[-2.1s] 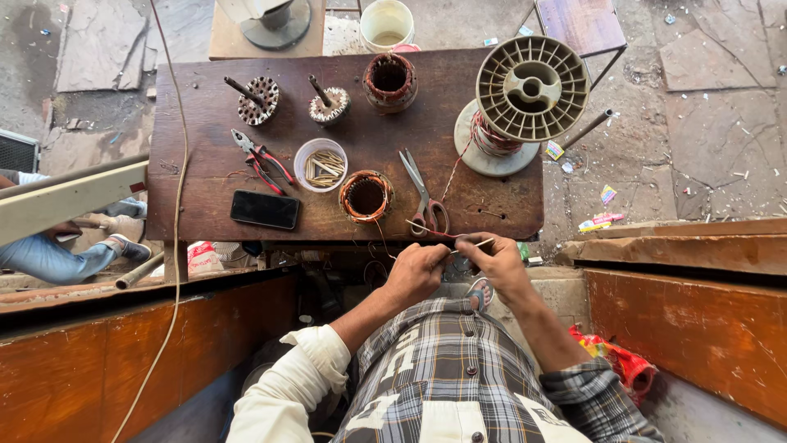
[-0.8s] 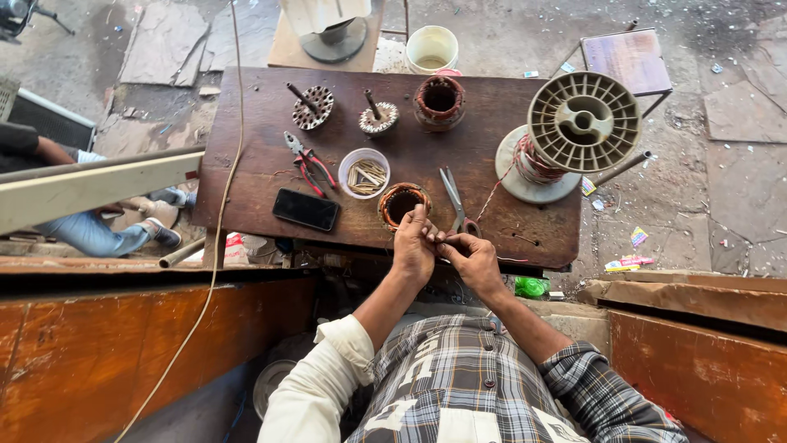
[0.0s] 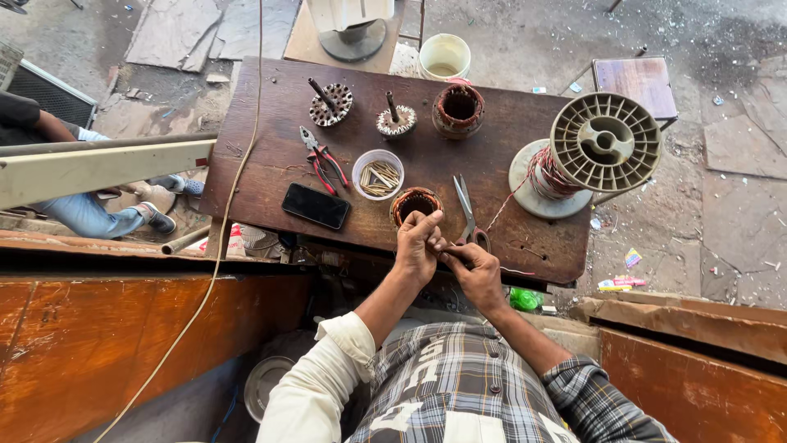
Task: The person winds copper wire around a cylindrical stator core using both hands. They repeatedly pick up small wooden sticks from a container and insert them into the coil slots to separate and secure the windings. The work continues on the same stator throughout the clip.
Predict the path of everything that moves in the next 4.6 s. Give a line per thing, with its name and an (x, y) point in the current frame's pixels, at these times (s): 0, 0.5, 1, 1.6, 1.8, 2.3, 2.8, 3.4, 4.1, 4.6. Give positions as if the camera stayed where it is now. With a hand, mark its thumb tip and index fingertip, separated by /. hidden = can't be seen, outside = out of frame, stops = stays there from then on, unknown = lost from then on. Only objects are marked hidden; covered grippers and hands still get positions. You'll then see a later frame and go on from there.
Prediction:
left hand: (437, 214)/(417, 228) (441, 223)/(425, 232) (444, 224)/(435, 214) (432, 225)/(437, 214) (440, 230)/(446, 223) (422, 207)/(425, 213) (436, 216)/(430, 211) (439, 218)/(432, 207) stops

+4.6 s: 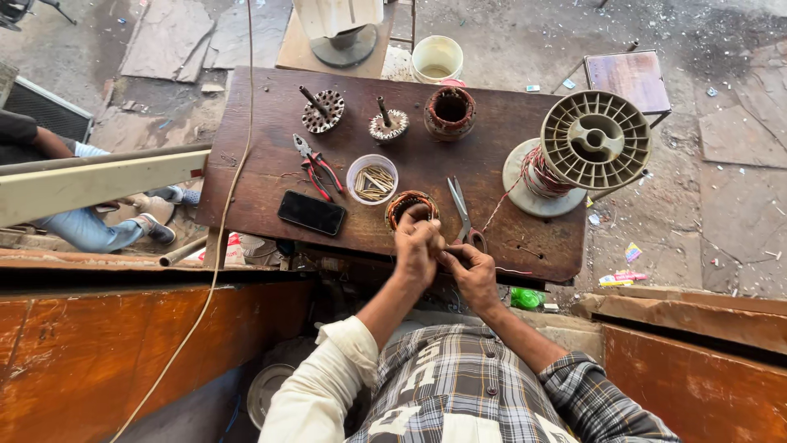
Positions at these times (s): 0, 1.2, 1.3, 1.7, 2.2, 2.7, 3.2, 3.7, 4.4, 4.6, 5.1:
clear plastic container of sticks: (371, 180) (371, 180) (371, 180) (371, 180) (371, 180) (371, 180) (371, 180) (371, 180) (373, 191) (383, 206) (389, 223)
thin beige sleeve stick: hidden (459, 260) (462, 264) (456, 272) (450, 281) (443, 289) (446, 295) hidden hidden hidden hidden
white lead wire: hidden (398, 268) (396, 267) (397, 255) (412, 263) (426, 270) (426, 266) (481, 320) hidden hidden hidden
left hand: (436, 225)/(427, 209) (454, 253)/(450, 228) (454, 258)/(451, 230) (448, 260)/(452, 236) (449, 277)/(461, 255) (447, 281)/(457, 285) (438, 272)/(449, 278) (378, 227)/(377, 230) (374, 212)/(367, 208) (382, 231)/(375, 226) (389, 252)/(383, 249)
right hand: (442, 256)/(441, 251) (459, 266)/(458, 255) (455, 270)/(458, 258) (462, 277)/(466, 255) (456, 288)/(463, 286) (452, 304)/(456, 310) (459, 312)/(460, 323) (489, 304)/(500, 291) (452, 283)/(459, 275) (426, 249)/(430, 235) (411, 230)/(416, 219)

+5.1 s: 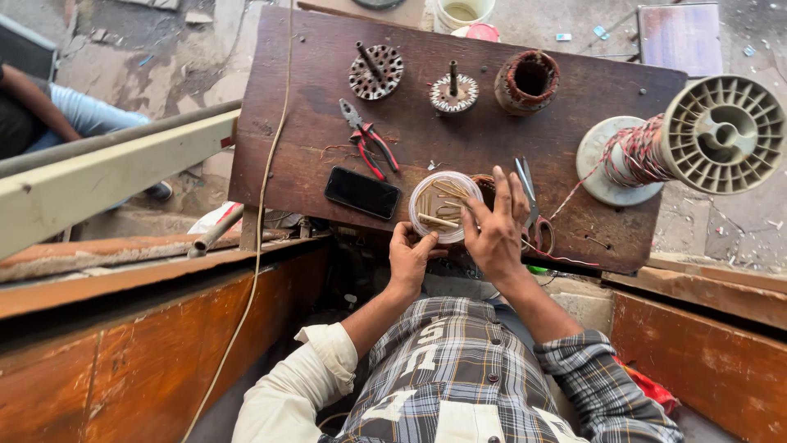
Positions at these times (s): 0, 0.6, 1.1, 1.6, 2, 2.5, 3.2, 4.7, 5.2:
clear plastic container of sticks: (445, 207) (452, 205) (457, 214) (464, 228) (477, 232) (547, 246) (597, 222) stops
left hand: (433, 231)/(424, 227) (439, 231)/(430, 225) (442, 235)/(435, 232) (443, 240)/(435, 237) (454, 245)/(445, 241) (489, 253)/(482, 252) (435, 300)/(432, 300) (415, 264)/(414, 265) (440, 264)/(439, 265)
right hand: (464, 212)/(468, 200) (467, 219)/(473, 209) (465, 218)/(466, 210) (473, 216)/(475, 203) (481, 234)/(489, 218) (545, 243)/(559, 226) (565, 220)/(570, 211) (563, 230)/(569, 223) (570, 225)/(578, 216)

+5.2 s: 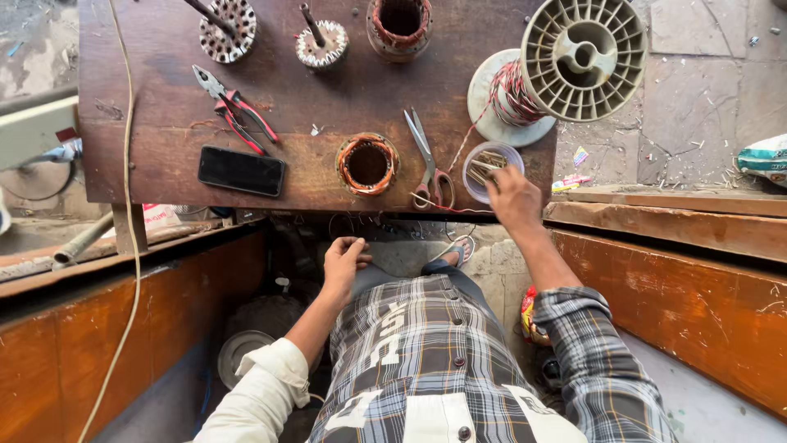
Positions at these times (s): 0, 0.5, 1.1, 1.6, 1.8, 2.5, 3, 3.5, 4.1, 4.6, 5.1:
thin beige sleeve stick: hidden hidden hidden (485, 179) (475, 182) (401, 227) (514, 235) (501, 210) hidden hidden (498, 232)
white lead wire: (455, 244) (455, 244) (455, 244) (455, 244) (455, 244) (427, 223) (404, 207) hidden hidden hidden hidden
left hand: (362, 234)/(363, 236) (366, 243)/(366, 246) (365, 231)/(366, 235) (366, 231)/(366, 234) (369, 227)/(368, 230) (398, 244)/(406, 210) (473, 256)/(473, 242) (371, 209)/(354, 192) (402, 251)/(398, 217) (391, 246)/(394, 221) (457, 254)/(457, 244)
right hand: (481, 175)/(488, 165) (468, 178)/(476, 179) (471, 176)/(476, 167) (486, 176)/(479, 173) (478, 179)/(473, 179) (397, 236)/(396, 238) (517, 239)/(508, 238) (498, 216)/(495, 214) (415, 250)/(414, 247) (406, 256)/(403, 254) (488, 244)/(484, 243)

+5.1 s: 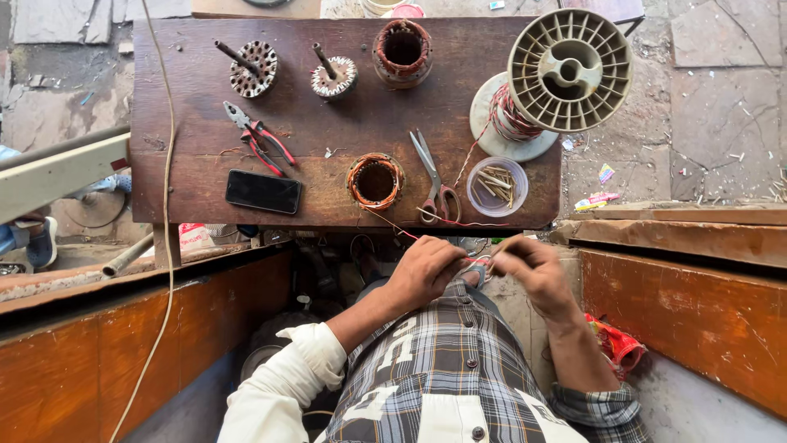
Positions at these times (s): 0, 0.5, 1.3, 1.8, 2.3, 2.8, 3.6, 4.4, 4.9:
thin beige sleeve stick: (507, 245) (500, 249) (491, 242) (480, 245) (458, 238) (463, 237) (456, 244) (446, 245) (450, 237)
red lead wire: (411, 236) (409, 234) (397, 246) (392, 254) (387, 261) (444, 250) (389, 253) (438, 242) (468, 235)
left hand: (466, 267)/(465, 257) (468, 257)/(467, 248) (464, 250)/(460, 244) (457, 261)/(454, 258) (447, 265)/(445, 236) (438, 259)/(438, 254) (441, 261)/(440, 230) (439, 254)/(438, 246) (425, 247)/(433, 238)
right hand: (497, 257)/(493, 256) (497, 252)/(499, 242) (486, 246)/(483, 236) (475, 247)/(472, 246) (453, 251)/(449, 247) (457, 242)/(455, 241) (442, 247)/(445, 254) (442, 236)/(445, 246) (473, 225)/(462, 225)

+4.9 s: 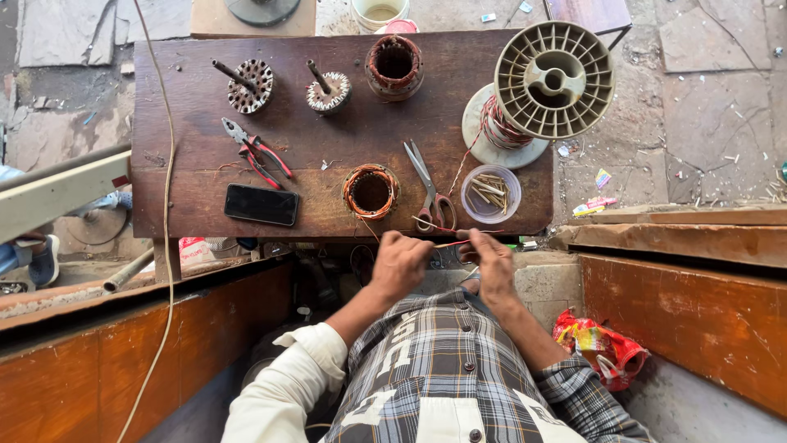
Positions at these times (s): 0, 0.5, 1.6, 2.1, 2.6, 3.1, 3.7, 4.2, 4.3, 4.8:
thin beige sleeve stick: (448, 245) (412, 247) (413, 264) (411, 264) hidden hidden hidden hidden hidden hidden
thin beige sleeve stick: hidden hidden hidden hidden hidden hidden hidden (492, 199) (485, 203) (440, 213)
red lead wire: (465, 242) (393, 236) (403, 257) (399, 255) hidden hidden hidden hidden hidden hidden
grey lead wire: hidden hidden hidden hidden hidden hidden (365, 245) (326, 266) (317, 261) (359, 225)
left hand: (423, 255)/(431, 246) (391, 255)/(381, 245) (403, 246)/(414, 242) (399, 247)/(410, 244) (379, 248)/(357, 230) (377, 243)/(366, 224) (377, 250)/(377, 247) (311, 301)/(308, 298) (295, 294)/(291, 290) (405, 235)/(406, 231)
right hand: (470, 232)/(459, 233) (426, 263)/(430, 260) (419, 273)/(422, 280) (420, 274)/(427, 284) (473, 212)/(478, 206) (481, 196)/(486, 188) (477, 195)/(485, 192) (490, 206)/(488, 195) (483, 208)/(480, 199) (442, 218)/(435, 214)

